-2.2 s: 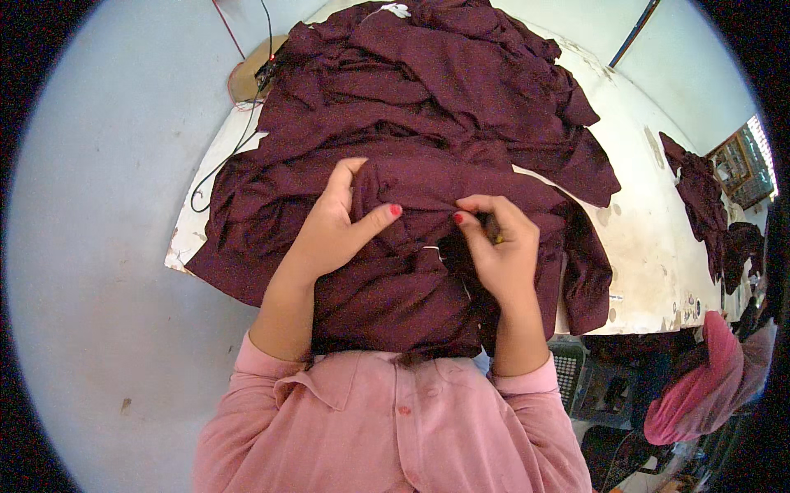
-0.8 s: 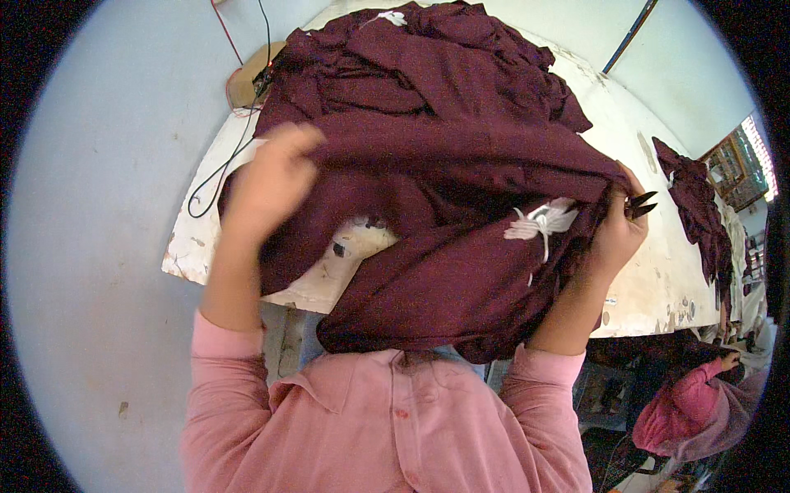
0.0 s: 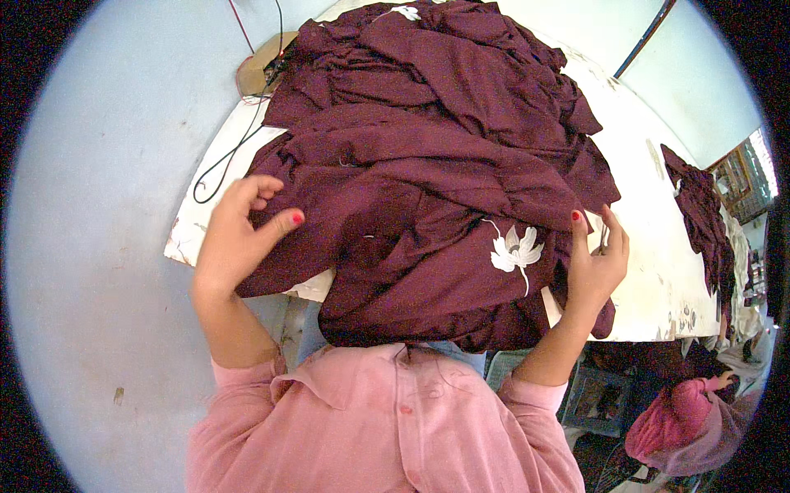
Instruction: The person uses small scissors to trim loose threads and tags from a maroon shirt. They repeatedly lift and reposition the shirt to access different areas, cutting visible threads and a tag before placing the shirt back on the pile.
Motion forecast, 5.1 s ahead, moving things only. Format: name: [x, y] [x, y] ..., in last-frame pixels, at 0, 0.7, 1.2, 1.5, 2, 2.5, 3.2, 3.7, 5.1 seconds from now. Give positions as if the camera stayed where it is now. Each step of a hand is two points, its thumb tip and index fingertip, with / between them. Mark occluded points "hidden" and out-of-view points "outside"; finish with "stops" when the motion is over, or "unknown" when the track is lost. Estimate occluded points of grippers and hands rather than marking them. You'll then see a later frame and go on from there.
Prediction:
maroon shirt with white flowers: [426, 234] [414, 215] [433, 252] [428, 234] [418, 244] [419, 244] [395, 246] [401, 233] [383, 242]
small thread scissors: [601, 244] [677, 221] [586, 240] [552, 229] [466, 215] [514, 171] [441, 205] [497, 143] [444, 197]
left hand: [294, 218]/[276, 193] [254, 166]/[242, 170] [383, 201]/[371, 169] [357, 98]/[360, 90] [401, 286]/[354, 202] [392, 290]/[349, 189] [313, 234]/[291, 213] [340, 232]/[335, 189] [355, 155]/[373, 161]
right hand: [579, 215]/[604, 208] [660, 211]/[663, 194] [563, 214]/[586, 191] [530, 211]/[533, 205] [444, 224]/[482, 180] [495, 164]/[505, 173] [424, 204]/[417, 183] [467, 127]/[468, 130] [391, 205]/[403, 203]

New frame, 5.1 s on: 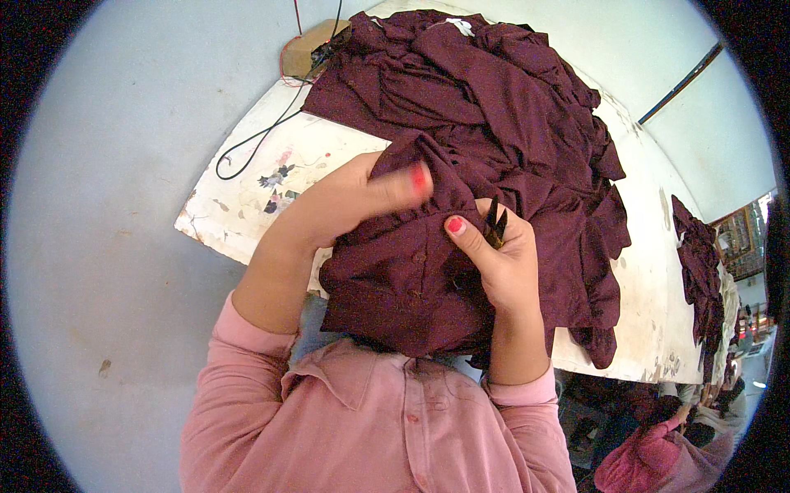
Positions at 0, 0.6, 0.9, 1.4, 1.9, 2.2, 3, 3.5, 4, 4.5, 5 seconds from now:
maroon shirt with white flowers: [432, 259] [428, 248] [430, 248] [439, 252] [443, 257] [444, 259] [462, 254] [450, 260] [449, 256] [459, 253] [469, 251]
small thread scissors: [495, 226] [470, 262] [502, 265] [488, 233] [473, 234] [475, 229] [513, 196] [472, 250] [503, 242] [551, 201] [556, 249]
left hand: [428, 170]/[433, 176] [438, 189]/[436, 172] [440, 184]/[440, 159] [447, 190]/[452, 170] [459, 196]/[463, 178] [458, 196]/[463, 175] [429, 199]/[432, 173] [435, 201]/[445, 184] [438, 204]/[450, 185] [364, 325]/[370, 314] [432, 266]/[447, 230]
right hand: [446, 224]/[452, 223] [457, 223]/[457, 205] [452, 267]/[458, 261] [484, 249]/[499, 205] [474, 250]/[484, 216] [479, 246]/[490, 214] [496, 211]/[518, 173] [468, 265]/[483, 228] [476, 225]/[492, 205] [527, 188]/[521, 176] [517, 227]/[533, 209]

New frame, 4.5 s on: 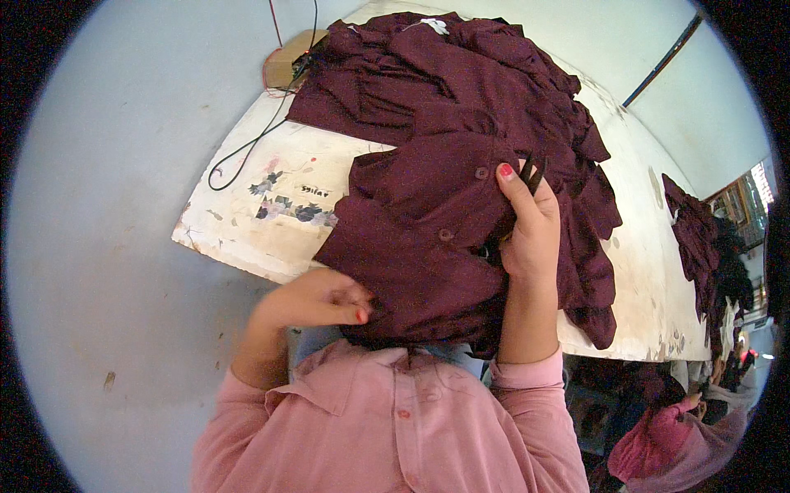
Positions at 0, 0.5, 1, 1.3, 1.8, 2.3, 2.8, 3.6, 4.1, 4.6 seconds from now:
maroon shirt with white flowers: [444, 240] [453, 237] [450, 228] [446, 226] [450, 229] [451, 222] [448, 226] [454, 225] [443, 232] [444, 236]
small thread scissors: [528, 180] [539, 227] [466, 269] [465, 264] [521, 252] [463, 247] [458, 252] [455, 253] [491, 261] [502, 216]
left hand: [359, 319]/[365, 309] [418, 254]/[431, 219] [423, 252]/[414, 230] [421, 239]/[423, 223] [414, 237]/[415, 209] [424, 241]/[424, 210] [426, 254]/[424, 228] [425, 254]/[436, 229] [437, 273]/[427, 223] [412, 253]/[402, 213]
right hand: [503, 169]/[497, 160] [499, 209]/[513, 190] [465, 257]/[457, 235] [467, 249]/[462, 235] [498, 253]/[488, 237] [469, 263]/[473, 228] [472, 268]/[465, 233] [472, 264]/[463, 237] [463, 252]/[463, 225] [460, 218]/[459, 218]

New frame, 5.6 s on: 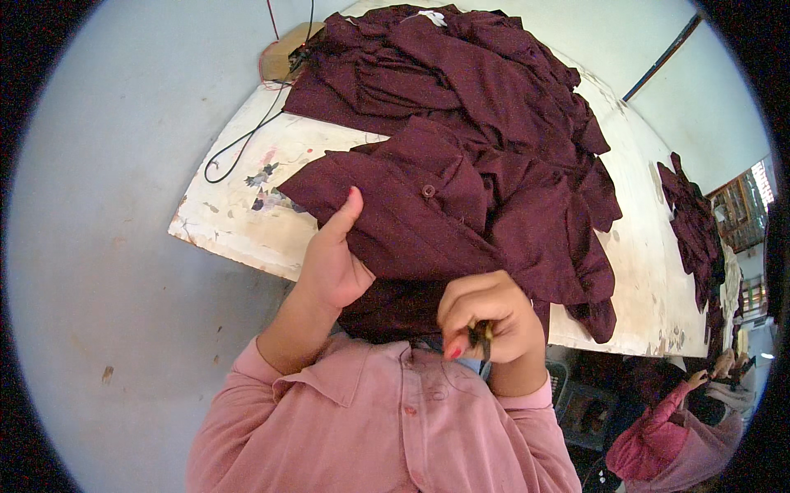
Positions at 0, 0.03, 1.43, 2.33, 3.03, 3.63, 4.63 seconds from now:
maroon shirt with white flowers: [457, 228] [458, 227] [456, 234] [458, 241] [461, 235] [428, 196] [489, 200]
small thread scissors: [481, 338] [485, 324] [551, 333] [646, 236] [599, 246] [588, 229] [703, 178]
left hand: [359, 192]/[387, 182] [358, 192]/[386, 180] [388, 234]/[405, 205] [356, 247]/[391, 201] [371, 136]/[442, 144] outside [447, 176]/[474, 35]
right hand: [442, 334]/[445, 326] [445, 340]/[452, 329] [517, 365]/[517, 348] [628, 203]/[626, 208] [569, 207]/[600, 208] [566, 196]/[595, 183] [698, 177]/[678, 146]

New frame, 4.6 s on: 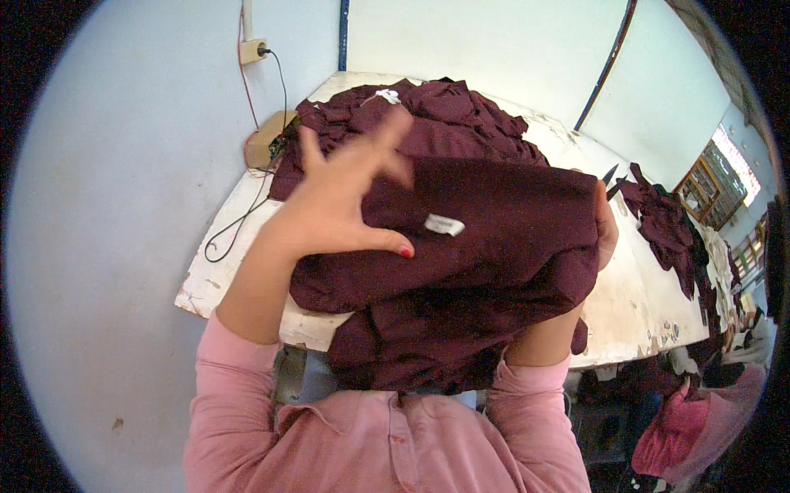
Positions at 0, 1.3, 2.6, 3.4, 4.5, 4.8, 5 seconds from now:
maroon shirt with white flowers: [451, 259] [431, 280] [498, 314] [507, 464] hidden hidden hidden
small thread scissors: [611, 184] [610, 251] [612, 241] outside [580, 242] hidden hidden
maroon shirt with white flowers: [444, 136] [444, 136] [444, 136] [444, 136] [472, 241] [455, 248] [444, 241]
left hand: [400, 246]/[404, 128] [343, 176]/[346, 178] [464, 317]/[458, 226] [398, 324]/[410, 289] [441, 372]/[445, 369] [424, 292]/[438, 274] [421, 311]/[437, 293]
right hand: [609, 184]/[578, 168] [583, 259]/[591, 239] [554, 308]/[555, 281] [556, 471]/[562, 474] [569, 228]/[581, 222] [464, 144]/[516, 133] [486, 139]/[527, 142]

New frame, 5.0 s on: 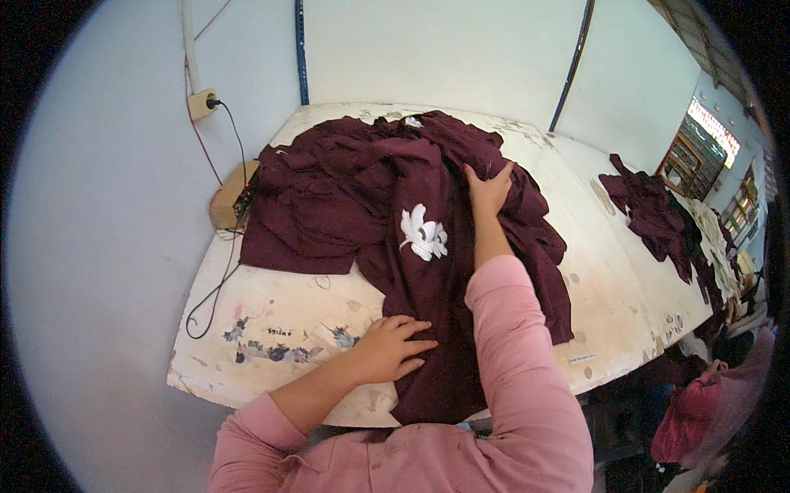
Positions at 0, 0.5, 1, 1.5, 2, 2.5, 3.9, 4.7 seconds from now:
maroon shirt with white flowers: [434, 296] [436, 330] [419, 361] [389, 320] [401, 189] [398, 206] stops
maroon shirt with white flowers: [512, 210] [591, 178] [498, 216] [555, 237] [561, 272] [608, 335] [408, 324] [395, 352]
left hand: [418, 364]/[433, 344] [382, 320]/[385, 309] [373, 315]/[344, 245] [336, 285]/[334, 263] [396, 51]/[356, 36] [533, 249]/[539, 202] [163, 135]/[173, 130] [338, 434]/[351, 421]
right hand: [470, 166]/[513, 163] [702, 184]/[695, 153] [504, 243]/[553, 204] [598, 253]/[594, 240] [604, 298]/[588, 286] [602, 324]/[583, 310] [602, 241]/[597, 231] [420, 295]/[432, 265]

